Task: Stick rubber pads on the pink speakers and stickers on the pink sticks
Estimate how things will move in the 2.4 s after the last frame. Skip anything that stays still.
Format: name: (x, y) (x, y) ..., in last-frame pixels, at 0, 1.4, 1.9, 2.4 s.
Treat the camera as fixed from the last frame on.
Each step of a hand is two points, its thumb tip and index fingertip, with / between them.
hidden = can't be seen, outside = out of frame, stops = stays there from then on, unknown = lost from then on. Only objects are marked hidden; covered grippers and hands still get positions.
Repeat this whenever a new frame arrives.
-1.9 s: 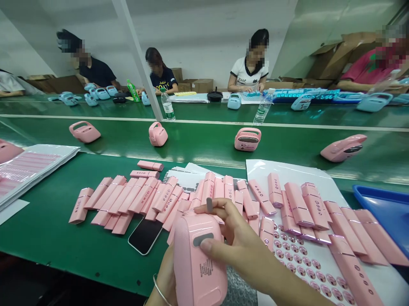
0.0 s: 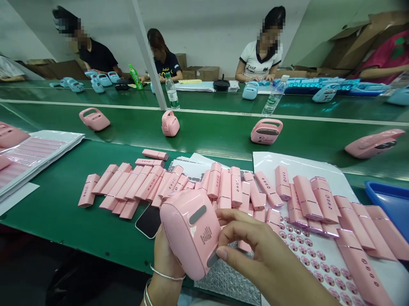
pink speaker with handle: (190, 233) (186, 213) (205, 159) (216, 129)
gray oval rubber pad: (197, 215) (182, 193) hidden hidden
gray oval rubber pad: (213, 258) (192, 237) hidden hidden
left hand: (187, 214)/(185, 222) (185, 185)/(199, 186) unknown
right hand: (217, 246)/(220, 257) (230, 227)/(213, 206) unknown

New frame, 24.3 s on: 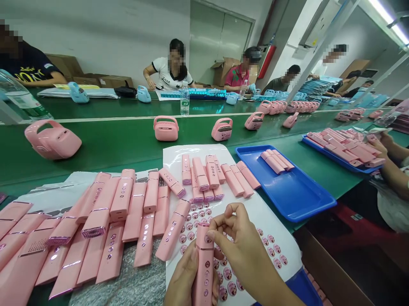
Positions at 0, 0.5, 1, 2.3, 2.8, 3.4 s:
pink stick with buttons: (204, 267) (203, 269) (188, 255) hidden hidden hidden
round cartoon sticker: (208, 239) (208, 239) (191, 229) hidden hidden hidden
left hand: (200, 245)/(208, 240) (201, 245)/(209, 240) (193, 238)/(191, 228) (184, 231)/(179, 206) (183, 232)/(181, 208) (177, 233)/(173, 211)
right hand: (213, 229)/(222, 220) (213, 231)/(220, 225) (218, 227)/(217, 209) (192, 201)/(205, 193) (191, 203)/(204, 195) (202, 205)/(204, 204)

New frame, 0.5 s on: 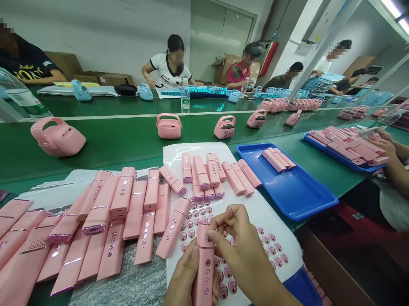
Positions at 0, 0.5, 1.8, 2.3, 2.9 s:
pink stick with buttons: (204, 267) (189, 253) hidden hidden hidden
round cartoon sticker: (209, 237) (191, 227) hidden hidden hidden
left hand: (202, 244)/(209, 238) (194, 237)/(191, 226) (184, 229)/(179, 204) (184, 230)/(181, 207) (177, 232)/(174, 209)
right hand: (214, 229)/(220, 223) (219, 225)/(217, 208) (192, 199)/(206, 191) (191, 201)/(205, 193) (203, 203)/(205, 202)

